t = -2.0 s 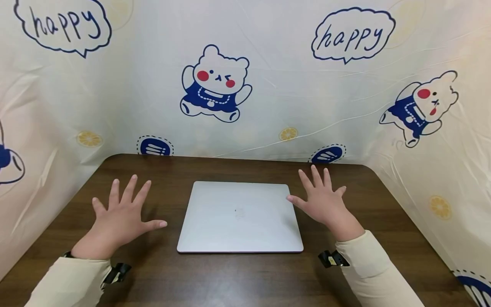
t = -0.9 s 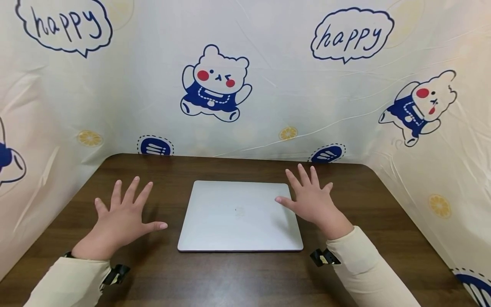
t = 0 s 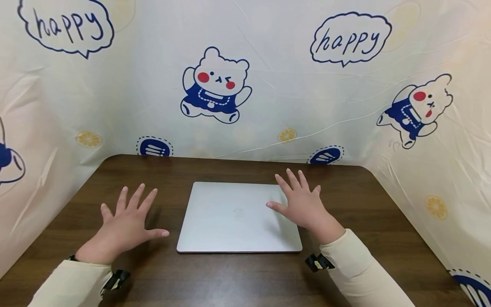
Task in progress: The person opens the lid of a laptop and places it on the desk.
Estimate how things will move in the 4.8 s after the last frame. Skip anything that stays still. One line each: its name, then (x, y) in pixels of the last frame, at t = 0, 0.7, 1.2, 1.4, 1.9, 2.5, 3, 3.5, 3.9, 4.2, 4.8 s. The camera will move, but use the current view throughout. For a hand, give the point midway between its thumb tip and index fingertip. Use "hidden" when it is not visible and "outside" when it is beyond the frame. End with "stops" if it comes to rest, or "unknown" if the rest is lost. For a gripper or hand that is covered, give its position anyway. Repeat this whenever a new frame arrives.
left hand: (155, 210) (158, 214) (161, 217) (162, 218) unknown

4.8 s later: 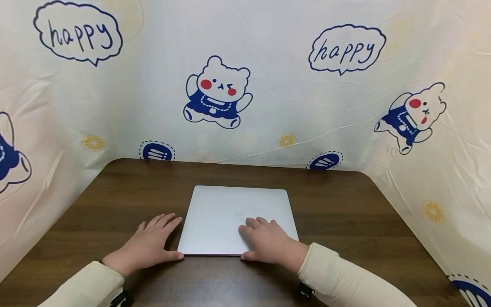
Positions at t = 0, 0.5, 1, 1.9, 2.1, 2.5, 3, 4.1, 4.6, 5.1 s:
right hand: (233, 243) (233, 243) (234, 245) (235, 244) (235, 244) (235, 243) (235, 242) (235, 238) (235, 234) (236, 231)

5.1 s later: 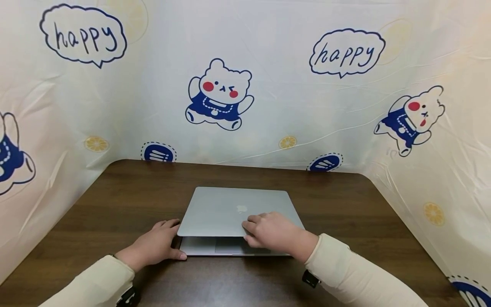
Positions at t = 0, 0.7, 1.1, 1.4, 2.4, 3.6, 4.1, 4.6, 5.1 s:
right hand: (238, 231) (237, 227) (238, 226) (238, 224) (237, 220) (240, 214) (239, 212) (240, 209) (240, 207)

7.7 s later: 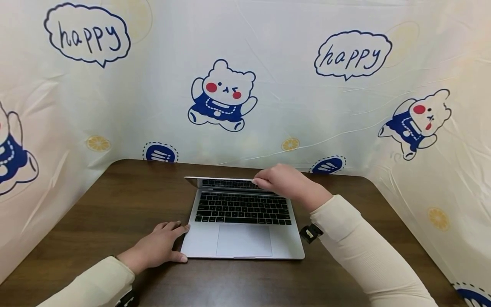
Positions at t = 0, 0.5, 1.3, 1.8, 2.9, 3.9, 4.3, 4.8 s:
silver laptop: (244, 214) (244, 212) (244, 209) (244, 207) (244, 206) (245, 204) stops
right hand: (246, 184) (261, 180) (263, 172) (266, 167) (277, 164) (285, 159) (287, 156) (287, 152)

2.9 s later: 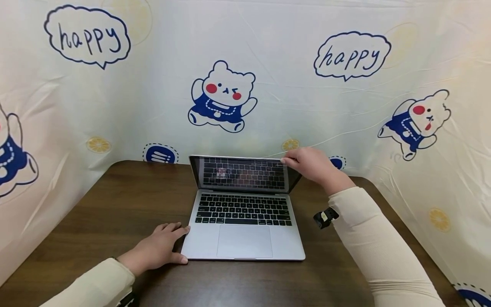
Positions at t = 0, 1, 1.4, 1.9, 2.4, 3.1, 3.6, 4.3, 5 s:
right hand: (277, 165) (285, 159) (287, 157) (287, 153) (287, 150) (285, 147) (284, 144) (282, 141) (280, 140)

